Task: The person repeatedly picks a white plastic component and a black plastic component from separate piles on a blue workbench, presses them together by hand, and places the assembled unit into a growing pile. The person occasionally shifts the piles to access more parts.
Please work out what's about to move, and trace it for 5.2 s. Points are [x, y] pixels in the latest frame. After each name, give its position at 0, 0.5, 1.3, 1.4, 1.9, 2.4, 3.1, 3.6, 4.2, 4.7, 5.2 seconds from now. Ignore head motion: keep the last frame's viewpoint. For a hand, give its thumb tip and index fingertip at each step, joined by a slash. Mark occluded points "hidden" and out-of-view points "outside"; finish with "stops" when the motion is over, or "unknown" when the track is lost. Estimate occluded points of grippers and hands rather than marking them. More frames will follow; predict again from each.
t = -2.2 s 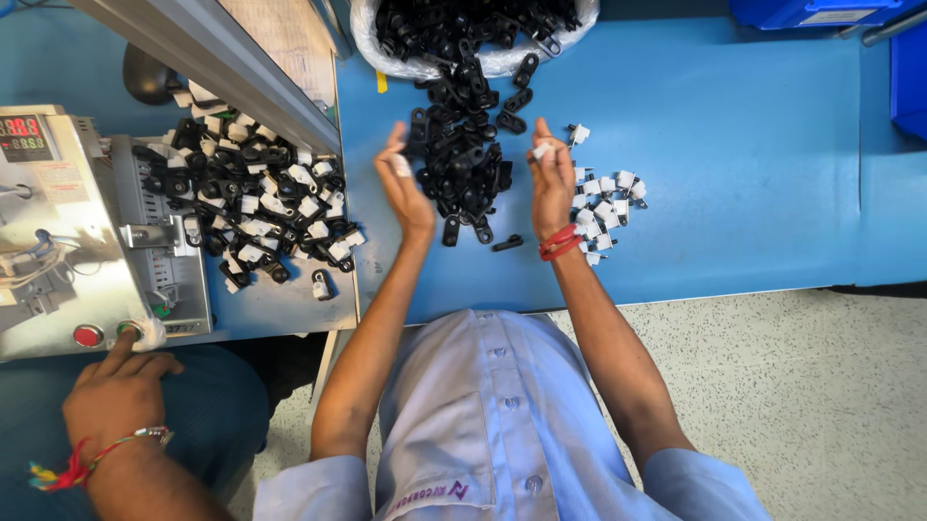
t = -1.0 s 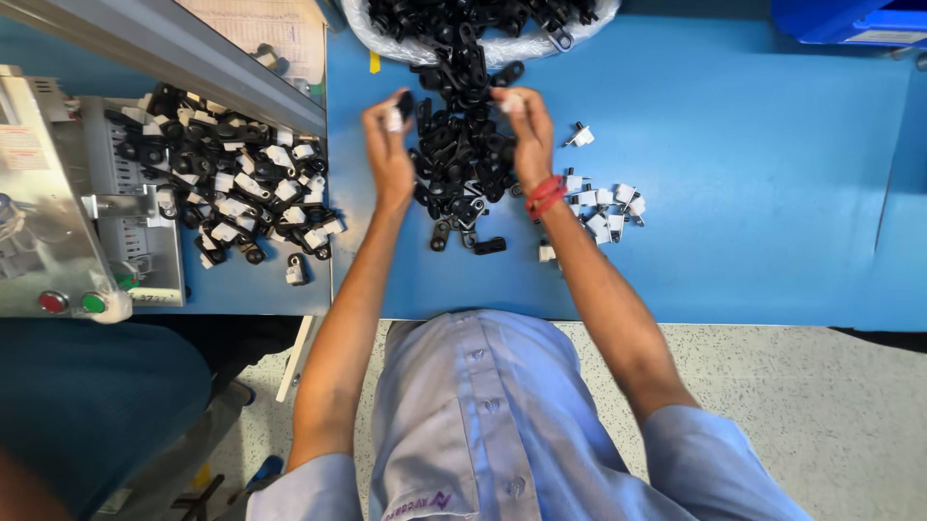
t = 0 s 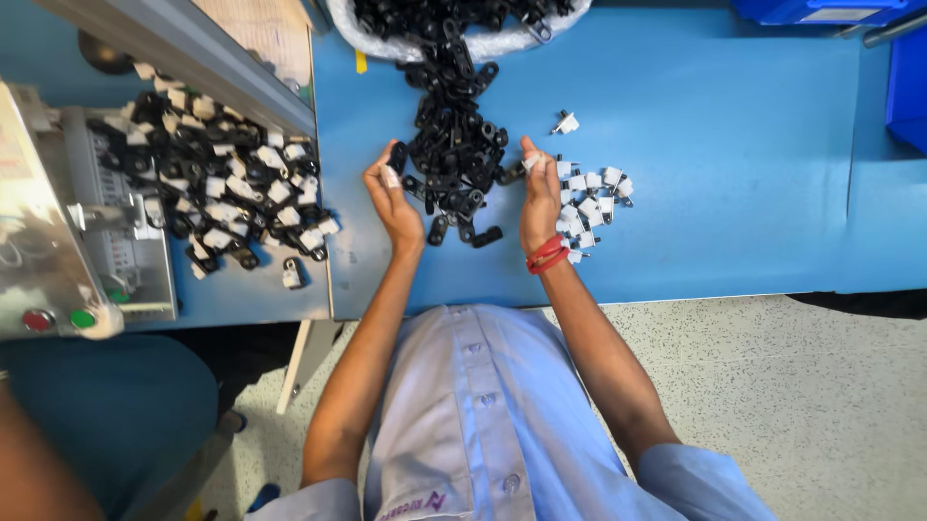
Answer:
black plastic link: [397, 156] [404, 205] [425, 202] [407, 204] [462, 249] [479, 265] [497, 271] [495, 286] [491, 267] stops
white plastic block with pin: [532, 161] [509, 202] [518, 215] [520, 219] [471, 247] [490, 251] [499, 264] [504, 277] [500, 260] [507, 275] [518, 280]
left hand: [391, 168]/[396, 155] [390, 216]/[394, 201] [420, 212]/[422, 203] [410, 215]/[409, 206] [450, 240]/[457, 228] [462, 259]/[466, 248] [476, 274]/[473, 264] [473, 278]/[472, 276] [476, 273]/[476, 256] [486, 273]/[489, 266] [476, 264]/[489, 266]
right hand: [541, 160]/[524, 157] [514, 202]/[500, 195] [522, 216]/[514, 205] [518, 221]/[513, 211] [475, 250]/[475, 232] [496, 260]/[491, 236] [510, 265]/[496, 244] [510, 276]/[499, 262] [497, 273]/[497, 239] [498, 283]/[520, 267] [509, 277]/[525, 269]

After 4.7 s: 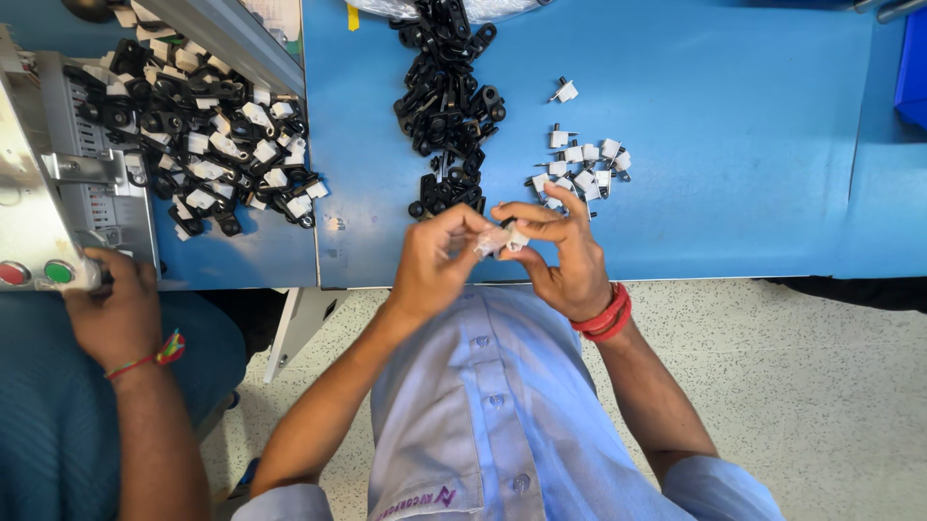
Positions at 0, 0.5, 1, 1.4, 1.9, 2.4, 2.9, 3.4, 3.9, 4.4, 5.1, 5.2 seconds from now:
black plastic link: [507, 229] [505, 231] [508, 255] [510, 254] [524, 223] [488, 211] hidden hidden hidden hidden hidden hidden
white plastic block with pin: [516, 240] [528, 245] [511, 278] [522, 285] [525, 257] [509, 216] hidden hidden hidden hidden hidden hidden
black plastic link: hidden hidden hidden hidden hidden hidden hidden [450, 184] [504, 223] [486, 259] [499, 226] [499, 227]
white plastic block with pin: [565, 91] [565, 91] [565, 91] [565, 91] [565, 91] [565, 91] [565, 91] [542, 107] [592, 142] [552, 235] [522, 194] [507, 200]
left hand: [494, 240]/[497, 233] [484, 229]/[496, 232] [491, 245]/[491, 237] [483, 259]/[500, 239] [496, 246]/[504, 213] [473, 220]/[481, 189] [186, 138]/[118, 92] [471, 210]/[466, 176] [498, 234]/[507, 188] [479, 246]/[488, 246] [481, 242]/[489, 223] [487, 245]/[488, 219]
right hand: [507, 248]/[531, 230] [518, 241]/[536, 231] [497, 291]/[514, 254] [499, 302]/[523, 261] [499, 274]/[538, 232] [504, 231]/[507, 191] [552, 107]/[569, 80] [538, 154]/[546, 127] [524, 225]/[527, 200] [525, 253]/[517, 242] [509, 241]/[513, 207] [506, 244]/[515, 207]

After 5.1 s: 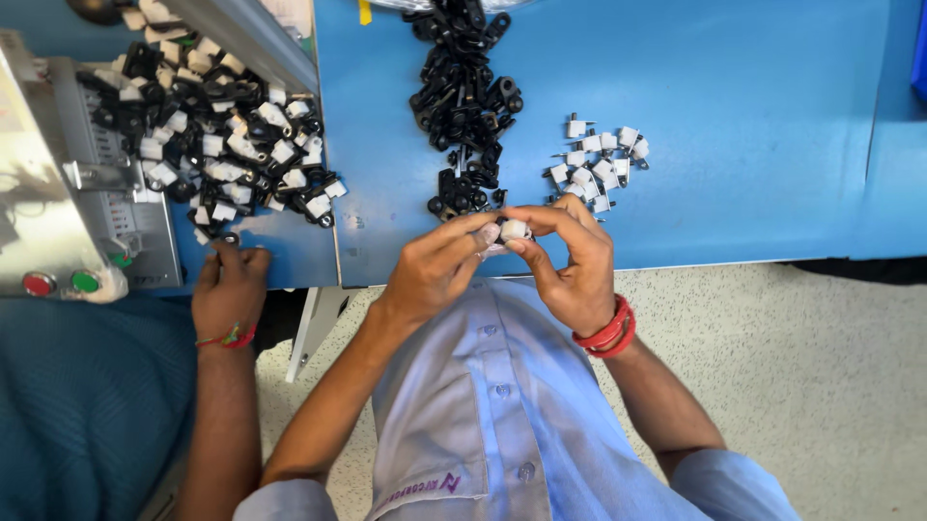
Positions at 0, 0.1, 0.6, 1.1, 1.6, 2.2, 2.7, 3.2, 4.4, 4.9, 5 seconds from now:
black plastic link: [500, 232] [501, 232] [504, 243] [495, 249] [502, 253] [512, 253] [536, 231] [279, 158] [351, 132] stops
white plastic block with pin: [514, 230] [515, 234] [502, 251] [513, 255] [521, 277] [526, 283] [545, 257] [279, 137] [337, 135] stops
black plastic link: hidden hidden hidden hidden hidden hidden hidden hidden [542, 259] [533, 307] [540, 287]
white plastic block with pin: hidden hidden hidden hidden hidden hidden hidden hidden [566, 237] [544, 292] [540, 271]
left hand: [483, 248]/[490, 229] [488, 250]/[488, 225] [466, 265]/[478, 246] [470, 255]/[482, 250] [485, 253]/[491, 251] [504, 264]/[510, 246] [513, 253]/[514, 221] [312, 176]/[297, 149] [528, 258]/[533, 226] [523, 291]/[520, 281] [528, 289]/[512, 266]
right hand: [511, 246]/[514, 212] [508, 250]/[515, 213] [497, 269]/[531, 243] [492, 261]/[514, 241] [493, 304]/[512, 257] [512, 311]/[534, 264] [525, 284]/[552, 237] [559, 228]/[568, 200] [574, 239]/[566, 223] [566, 284]/[547, 277] [560, 266]/[544, 251]

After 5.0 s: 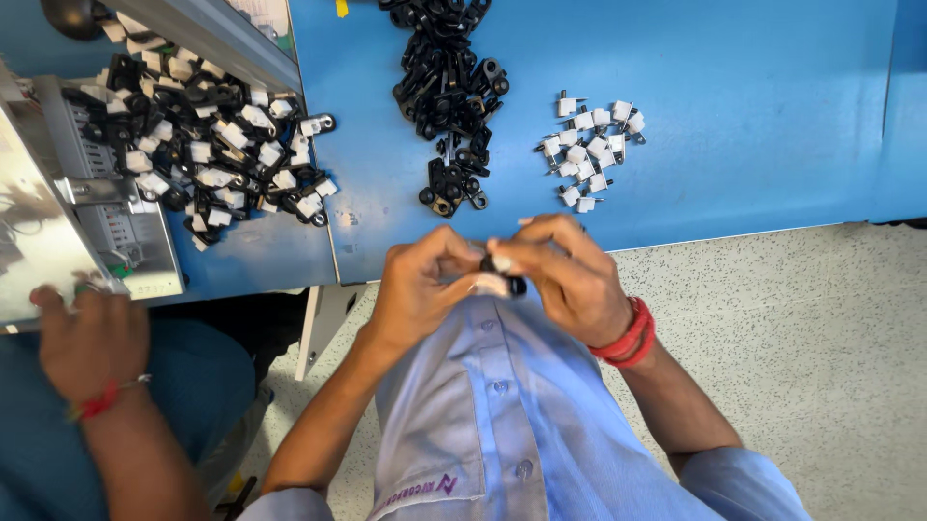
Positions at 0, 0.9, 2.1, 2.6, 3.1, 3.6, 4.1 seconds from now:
black plastic link: [503, 279] [501, 235] [494, 236] [498, 221] [484, 236] hidden hidden
white plastic block with pin: [503, 262] [516, 243] [504, 266] [505, 251] [492, 239] [185, 135] hidden
left hand: [494, 281]/[476, 258] [469, 259]/[474, 247] [472, 240]/[483, 228] [477, 243]/[485, 217] [476, 245]/[481, 222] [205, 163]/[188, 148] [393, 207]/[384, 180]
right hand: [521, 257]/[501, 242] [494, 254]/[530, 230] [484, 292]/[503, 248] [480, 277]/[506, 232] [495, 239]/[483, 226] [526, 151]/[515, 120] [547, 122]/[556, 99]

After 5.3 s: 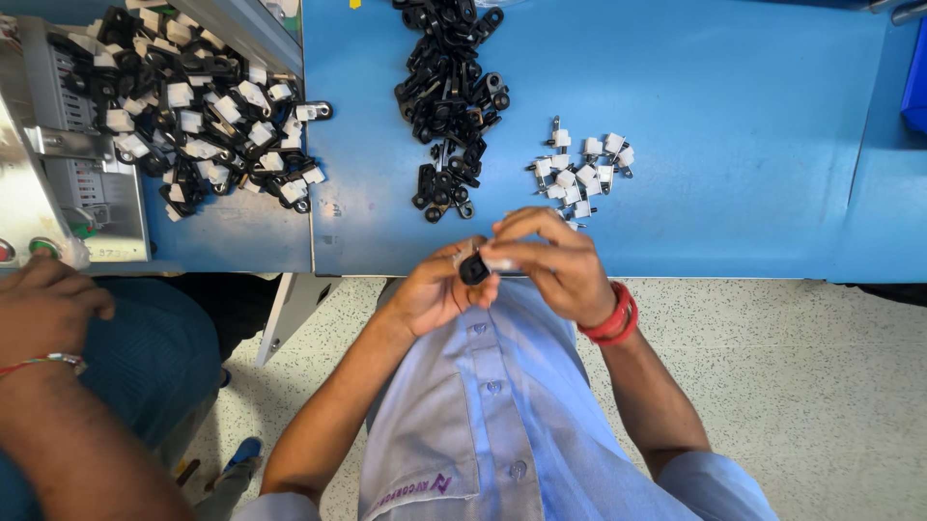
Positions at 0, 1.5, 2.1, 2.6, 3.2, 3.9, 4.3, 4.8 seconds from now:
black plastic link: [474, 269] [511, 238] [515, 231] [466, 239] [491, 254] [503, 231] [475, 236] hidden
white plastic block with pin: [497, 263] [525, 243] [539, 245] [481, 258] [511, 273] [506, 256] [494, 239] hidden
left hand: [468, 255]/[484, 252] [485, 249]/[497, 239] [490, 240]/[497, 230] [459, 207]/[453, 230] [466, 265]/[480, 247] [478, 247]/[486, 213] [473, 252]/[472, 219] [271, 123]/[189, 81]
right hand: [506, 261]/[489, 249] [513, 248]/[540, 231] [515, 245]/[554, 231] [478, 274]/[481, 244] [498, 293]/[505, 261] [496, 272]/[513, 242] [496, 253]/[482, 218] [567, 146]/[571, 130]

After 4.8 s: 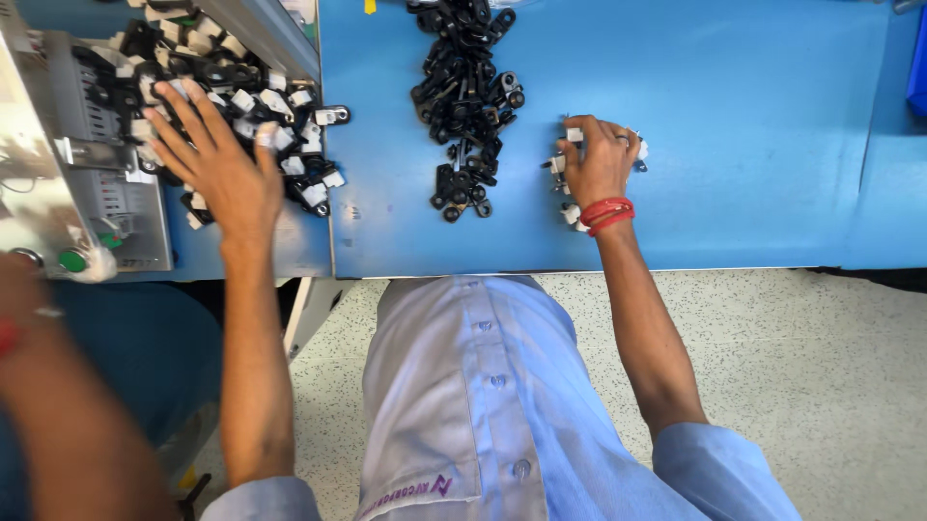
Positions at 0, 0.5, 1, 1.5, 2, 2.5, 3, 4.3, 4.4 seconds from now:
black plastic link: hidden [450, 197] [489, 225] [505, 261] [495, 231] [507, 238] [503, 235] [516, 231] [516, 227]
white plastic block with pin: [574, 135] [521, 196] [527, 212] [539, 234] [517, 223] [516, 245] [527, 243] [538, 257] [533, 256]
left hand: [269, 124]/[187, 85] [447, 208]/[456, 190] [470, 222]/[476, 204] [488, 248]/[496, 239] [482, 250]/[476, 235] [497, 245]/[507, 241] [493, 239]/[498, 240] [492, 245]/[504, 221] [502, 255]/[509, 221]
right hand: [566, 142]/[570, 125] [517, 208]/[515, 186] [513, 225]/[516, 201] [524, 248]/[518, 225] [517, 237]/[505, 210] [501, 265]/[528, 236] [505, 250]/[530, 234] [497, 285]/[525, 242] [495, 281]/[525, 237]

